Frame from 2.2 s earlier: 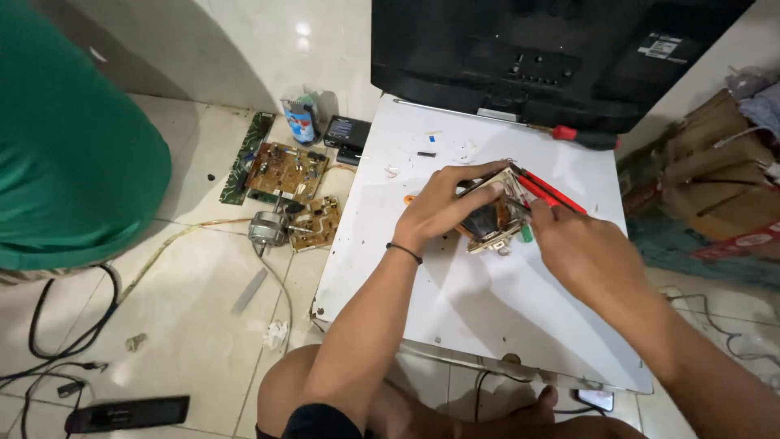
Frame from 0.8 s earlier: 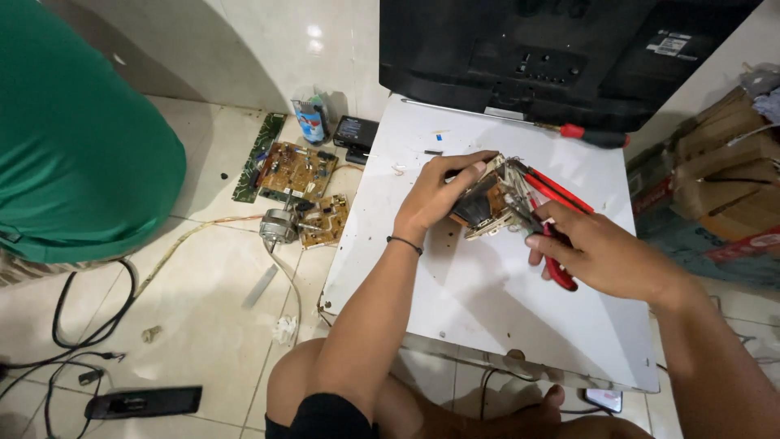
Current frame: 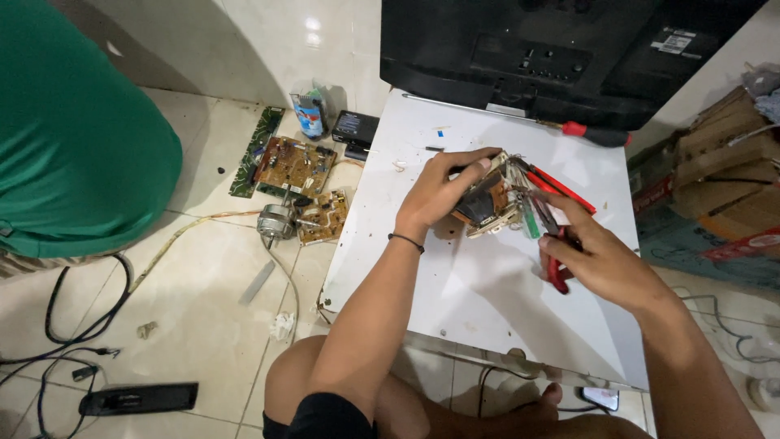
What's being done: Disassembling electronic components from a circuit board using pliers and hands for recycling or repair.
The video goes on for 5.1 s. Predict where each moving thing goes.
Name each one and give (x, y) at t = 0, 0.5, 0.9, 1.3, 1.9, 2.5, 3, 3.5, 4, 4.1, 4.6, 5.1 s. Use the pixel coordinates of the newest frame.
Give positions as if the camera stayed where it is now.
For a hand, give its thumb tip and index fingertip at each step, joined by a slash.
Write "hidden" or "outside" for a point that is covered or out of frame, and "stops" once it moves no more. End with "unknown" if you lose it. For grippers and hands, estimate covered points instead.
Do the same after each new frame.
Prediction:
copper-wound deflection yoke: (490, 199) (492, 200) (491, 204) (489, 209) (493, 209) (493, 217) (496, 218) (499, 217) (498, 205) (498, 201) (513, 195) (520, 193)
red-handled needle-nose pliers: (551, 238) (552, 177) (552, 168) (542, 173) (531, 191) (539, 215) (572, 213) (558, 248) (521, 266) (520, 262) (510, 257) (536, 249)
left hand: (486, 168)/(497, 154) (492, 175)/(502, 156) (491, 180)/(504, 160) (492, 183)/(508, 171) (499, 180)/(509, 166) (500, 191)/(513, 174) (500, 187)/(512, 173) (503, 186)/(514, 174) (516, 175)/(509, 158) (522, 178)/(510, 153) (533, 206)/(525, 152) (528, 223)/(530, 151)
right hand: (549, 242)/(542, 197) (580, 199)/(543, 164) (582, 185)/(532, 162) (560, 172)/(533, 156) (566, 185)/(574, 183) (539, 220)/(556, 207) (574, 236)/(575, 213) (556, 264)/(539, 262) (511, 260)/(511, 273) (504, 253)/(504, 268) (504, 230)/(506, 233) (525, 226)/(515, 249)

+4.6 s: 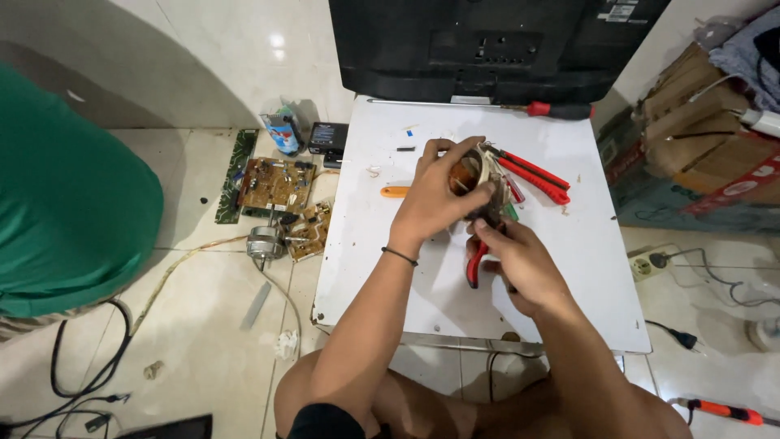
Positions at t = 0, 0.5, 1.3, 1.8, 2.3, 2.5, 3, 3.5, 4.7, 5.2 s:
copper-wound deflection yoke: (475, 184) (481, 181) (496, 188) (500, 201) (499, 207) (506, 197) (500, 207) (499, 211) (501, 203) (502, 204)
red-handled needle-nose pliers: (483, 244) (504, 233) (516, 232) (531, 244) (525, 251) (518, 244) (515, 252) (516, 259) (511, 266) (558, 227)
left hand: (495, 192)/(481, 140) (492, 209)/(484, 139) (501, 222)/(493, 150) (495, 249)/(491, 165) (498, 248)/(491, 154) (517, 176)/(488, 147) (490, 184)/(492, 170) (488, 192)/(490, 178) (499, 176)/(497, 169) (491, 173)/(496, 160)
right hand: (470, 219)/(477, 221) (489, 212)/(485, 236) (506, 220)/(506, 249) (512, 232)/(515, 260) (508, 235)/(514, 268) (505, 237)/(506, 269) (503, 250)/(500, 281) (503, 255)/(502, 280) (492, 257)/(490, 258) (529, 237)/(535, 209)

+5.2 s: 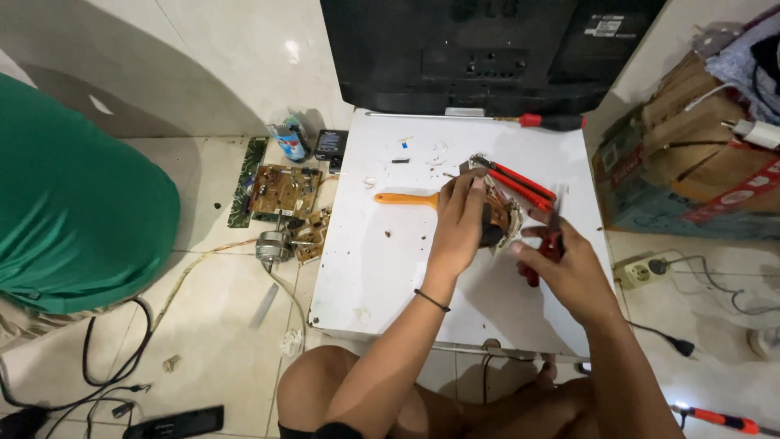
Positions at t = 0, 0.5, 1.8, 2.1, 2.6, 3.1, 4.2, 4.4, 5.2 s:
copper-wound deflection yoke: (491, 217) (506, 203) (435, 140) (428, 141) (437, 143) (444, 137) (424, 127) (408, 118) (411, 125)
red-handled needle-nose pliers: (548, 240) (554, 221) (494, 158) (509, 154) (493, 151) (500, 152) (498, 155) (480, 156) (457, 170)
left hand: (479, 187)/(487, 173) (495, 195)/(489, 156) (413, 131)/(414, 91) (403, 134)/(408, 95) (432, 162)/(421, 92) (411, 138)/(437, 118) (417, 122)/(421, 126) (399, 120)/(412, 134) (411, 119)/(401, 127)
right hand: (519, 249)/(528, 221) (520, 247)/(530, 208) (449, 182)/(472, 120) (467, 164)/(481, 130) (456, 164)/(461, 151) (455, 181)/(476, 139) (482, 151)/(490, 136) (467, 159)/(463, 141) (454, 176)/(456, 160)

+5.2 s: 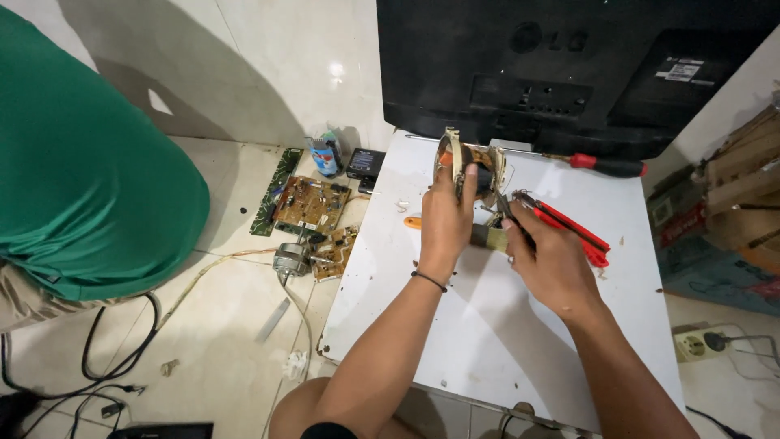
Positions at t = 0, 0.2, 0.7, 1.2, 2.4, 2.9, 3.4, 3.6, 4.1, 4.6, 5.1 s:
copper-wound deflection yoke: (472, 171) (473, 171) (475, 182) (474, 187) (482, 197) (498, 196) (493, 198) (490, 197) (479, 207) (471, 217) (468, 216)
red-handled needle-nose pliers: (514, 221) (515, 222) (519, 237) (531, 254) (520, 235) (531, 241) (534, 241) (527, 234) (527, 213) (533, 214) (502, 241)
left hand: (475, 166)/(459, 170) (486, 172)/(464, 171) (505, 196)/(486, 186) (498, 194)/(479, 195) (480, 209)/(472, 183) (505, 230)/(503, 207) (490, 185)/(482, 219) (461, 173)/(466, 220) (434, 165)/(462, 201) (426, 162)/(454, 195) (438, 168)/(454, 192)
right hand: (512, 228)/(513, 210) (511, 225)/(512, 215) (512, 240)/(508, 240) (519, 244)/(510, 234) (529, 251)/(520, 232) (548, 257)/(547, 255) (537, 248)/(530, 242) (526, 240)/(521, 232) (514, 217)/(518, 215) (530, 211)/(524, 192) (500, 244)/(502, 243)

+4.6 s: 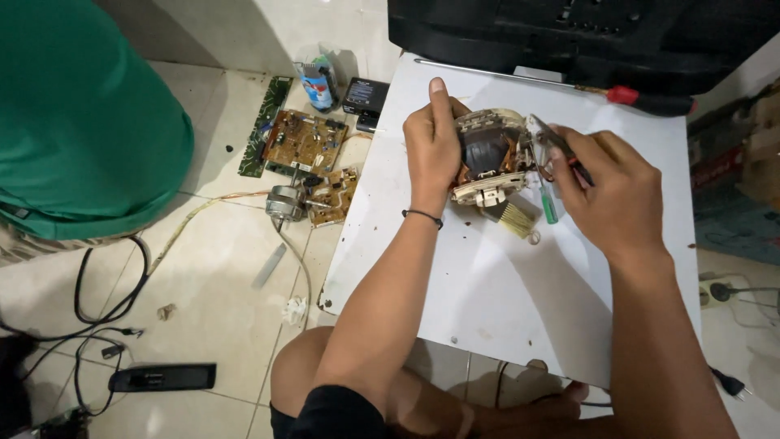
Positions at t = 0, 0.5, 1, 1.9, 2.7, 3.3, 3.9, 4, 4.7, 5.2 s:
red-handled needle-nose pliers: (567, 154) (523, 186) (522, 182) (515, 181) (520, 197) (517, 207) (515, 193) (515, 189) (516, 186) (516, 197)
left hand: (439, 83)/(470, 129) (455, 91)/(470, 126) (471, 97)/(469, 115) (472, 100)/(468, 126) (477, 103)/(472, 114) (454, 92)/(466, 133) (440, 88)/(464, 130) (439, 86)/(462, 132) (479, 104)/(477, 136) (442, 97)/(466, 127)
right hand: (563, 150)/(559, 126) (521, 190)/(524, 189) (521, 188)/(528, 184) (511, 183)/(514, 186) (509, 182)/(516, 193) (511, 174)/(505, 186) (502, 185)/(502, 174) (503, 187)/(510, 177) (504, 163)/(504, 169) (511, 163)/(504, 178)

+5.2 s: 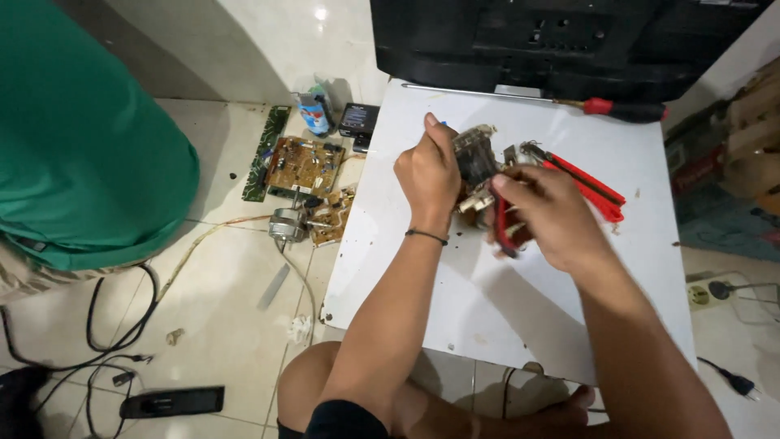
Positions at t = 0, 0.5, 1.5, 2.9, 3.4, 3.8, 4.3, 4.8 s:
left hand: (430, 121)/(454, 146) (413, 117)/(444, 140) (458, 124)/(460, 124) (452, 141)/(460, 140) (436, 118)/(446, 173) (446, 121)/(446, 178) (451, 122)/(452, 170) (462, 123)/(460, 161)
right hand: (496, 177)/(491, 191) (488, 190)/(491, 181) (490, 187)/(485, 167) (510, 211)/(498, 169) (500, 209)/(484, 168) (499, 210)/(487, 176) (503, 203)/(491, 165) (503, 211)/(503, 184)

